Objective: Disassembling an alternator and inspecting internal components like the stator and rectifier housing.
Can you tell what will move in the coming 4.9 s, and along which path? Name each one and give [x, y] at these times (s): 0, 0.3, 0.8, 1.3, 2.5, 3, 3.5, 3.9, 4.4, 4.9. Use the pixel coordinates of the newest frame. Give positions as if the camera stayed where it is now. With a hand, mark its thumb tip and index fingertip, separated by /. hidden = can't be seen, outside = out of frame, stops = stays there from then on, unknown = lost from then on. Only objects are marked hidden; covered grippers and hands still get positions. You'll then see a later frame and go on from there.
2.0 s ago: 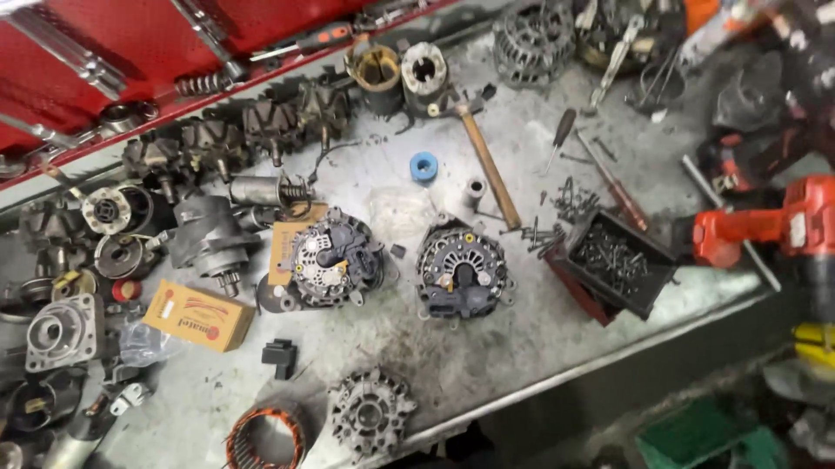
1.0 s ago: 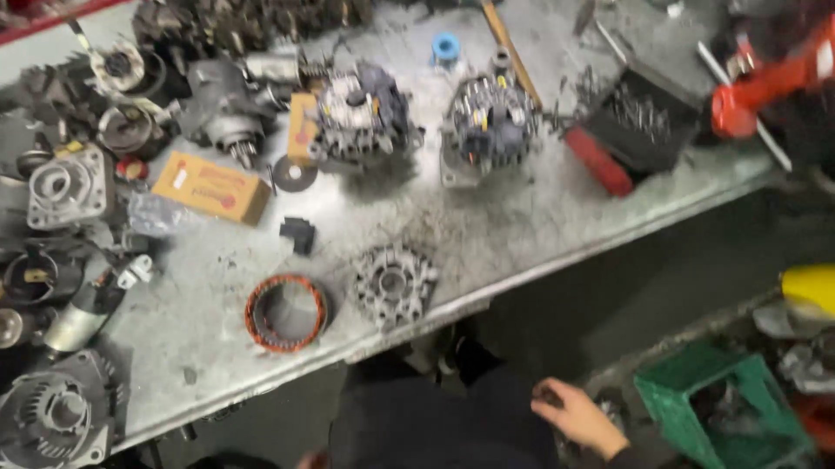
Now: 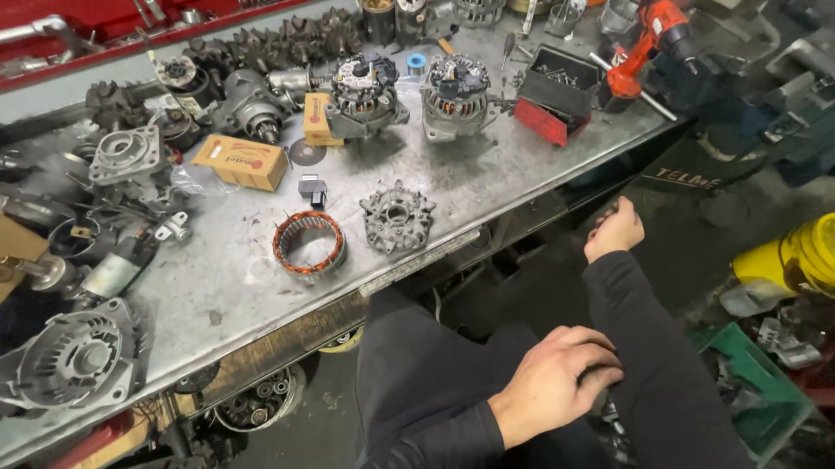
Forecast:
copper-wound stator ring: [309, 245] [309, 245] [309, 245] [309, 245] [309, 245] [304, 249] [392, 279] [408, 272] [413, 273] [418, 270]
left hand: [615, 378]/[615, 366] [589, 376]/[594, 370] [552, 463]/[559, 459] [459, 299]/[459, 294] [321, 273]/[294, 262] [314, 276]/[296, 271] [400, 322]/[385, 300] [397, 278]/[396, 263] [398, 266]/[405, 259] [398, 275]/[369, 255]
right hand: [623, 197]/[617, 209] [617, 186]/[614, 202] [612, 170]/[610, 181] [367, 458]/[385, 443] unknown

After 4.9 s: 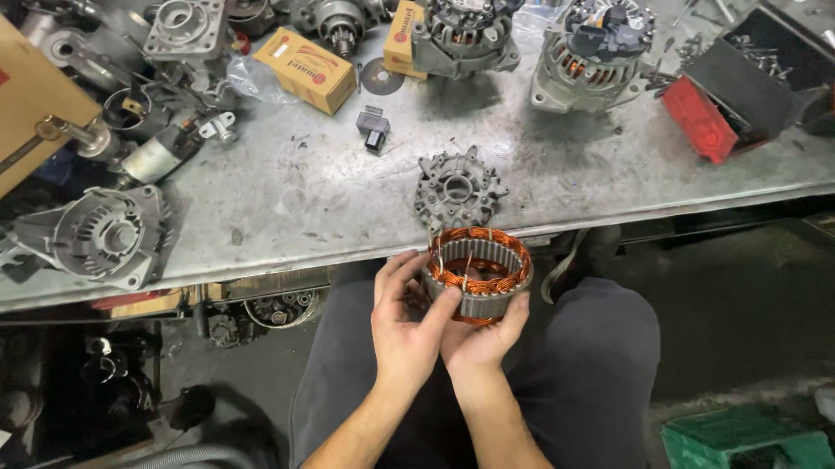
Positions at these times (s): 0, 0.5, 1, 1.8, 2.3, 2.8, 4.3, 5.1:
copper-wound stator ring: [479, 274] [487, 280] [500, 280] [477, 292] [487, 304] [564, 350] [556, 331] [548, 340]
left hand: [451, 293]/[427, 257] [418, 288]/[424, 262] [417, 298]/[430, 264] [412, 266]/[431, 246] [392, 301]/[443, 269] [487, 319]/[508, 272] [431, 228]/[462, 193] [474, 327]/[463, 298]
right hand: [534, 296]/[491, 255] [464, 320]/[547, 274] [469, 330]/[561, 273] [541, 313]/[491, 249] [530, 338]/[536, 275] [642, 363]/[563, 298] [628, 347]/[550, 301] [618, 353]/[546, 302]

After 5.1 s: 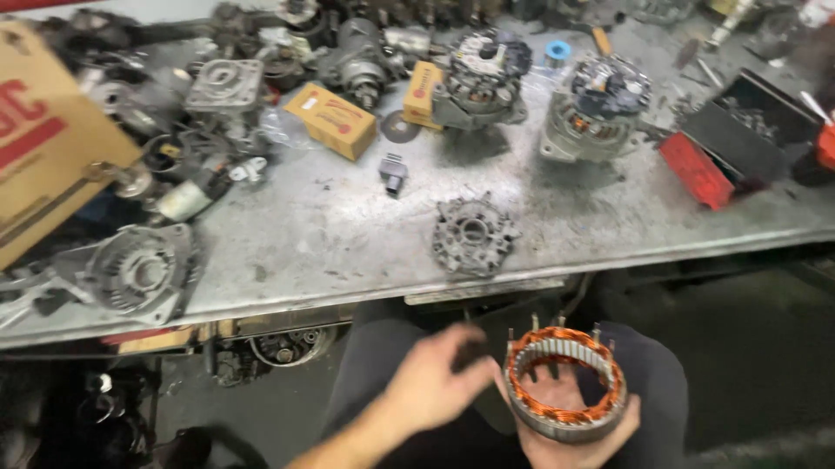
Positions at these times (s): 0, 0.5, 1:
copper-wound stator ring: [564, 382] [491, 386] [362, 258]
left hand: [491, 367]/[479, 337] [461, 397]/[477, 394] [339, 273]/[339, 267]
right hand: [634, 395]/[560, 342] [539, 389]/[521, 334] [486, 384]/[477, 368]

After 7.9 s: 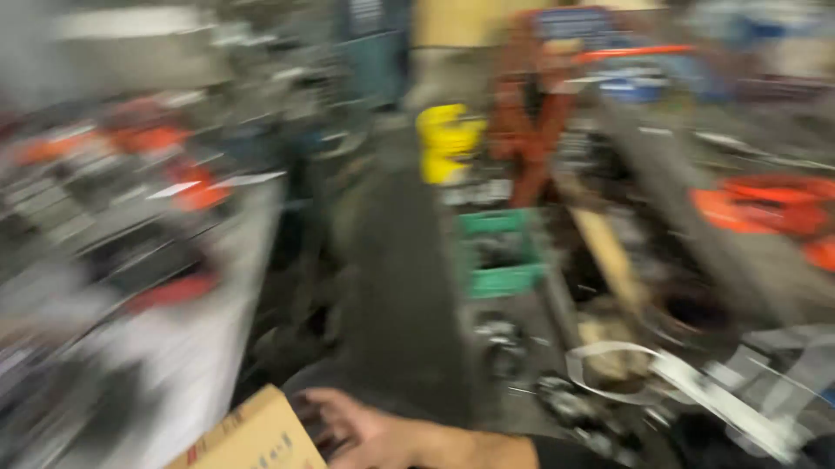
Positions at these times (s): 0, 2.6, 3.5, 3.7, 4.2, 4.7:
cardboard parts box with flap lid: [254, 436] outside outside outside outside outside
right hand: outside/[303, 418] outside outside outside outside outside

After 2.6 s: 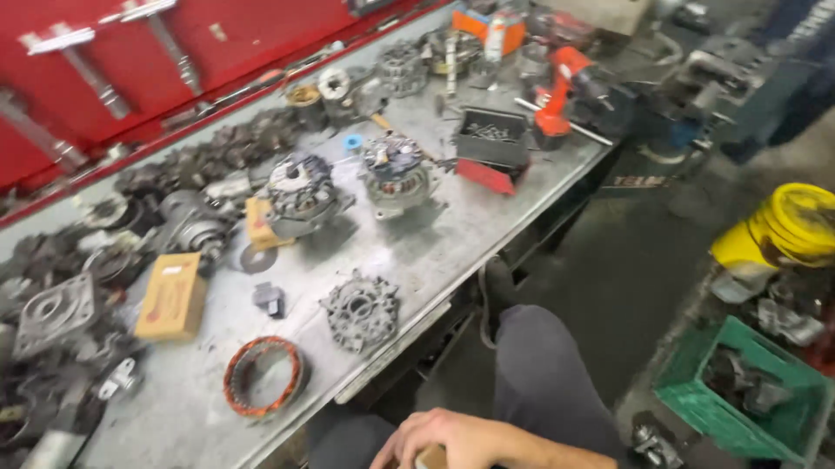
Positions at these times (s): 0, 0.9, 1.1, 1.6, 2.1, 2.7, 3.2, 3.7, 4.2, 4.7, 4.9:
round aluminium rectifier housing: [361, 311] [361, 311] [361, 311] [361, 311] [361, 311] [361, 311] [361, 311] [361, 311] [361, 311] [361, 311] [344, 321]
cardboard parts box with flap lid: [431, 459] outside outside outside outside outside outside outside outside stops
curved black plastic insert: hidden hidden hidden hidden hidden hidden outside [480, 387] [431, 383] [429, 340] [436, 344]
right hand: outside outside outside outside outside outside outside [498, 377]/[501, 380] [455, 389]/[452, 378] [430, 338]/[415, 322] [430, 337]/[416, 326]

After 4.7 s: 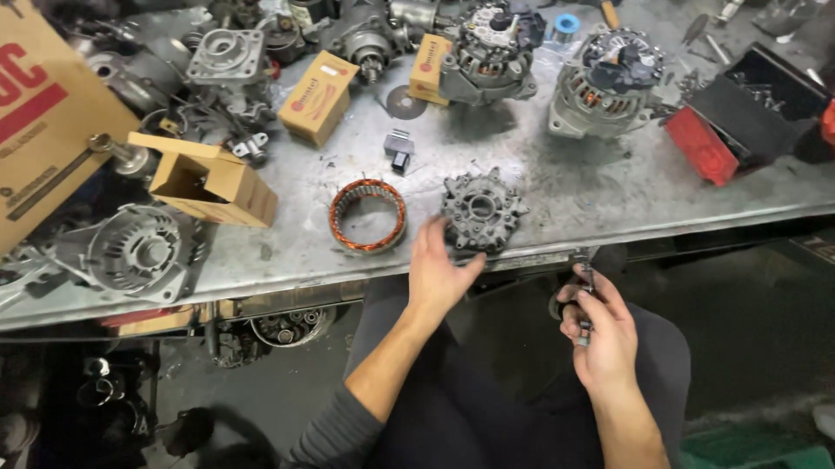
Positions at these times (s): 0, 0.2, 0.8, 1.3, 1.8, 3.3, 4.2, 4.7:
round aluminium rectifier housing: [480, 211] [487, 209] [482, 199] [484, 183] [488, 182] [400, 413] [388, 397] [386, 401]
curved black plastic insert: [582, 297] [583, 305] [566, 291] [565, 291] [580, 289] [499, 342] [388, 368] [387, 372]
left hand: [481, 256]/[450, 220] [489, 246]/[442, 205] [456, 230]/[441, 229] [473, 199]/[441, 197] [524, 206]/[443, 170] [387, 338]/[404, 328] [373, 393]/[366, 388] [373, 393]/[370, 380]
right hand: [585, 296]/[580, 271] [582, 294]/[576, 275] [570, 288]/[560, 273] [569, 290]/[559, 275] [571, 286]/[572, 272] [513, 320]/[499, 314] [410, 374]/[407, 354] [409, 372]/[411, 354]

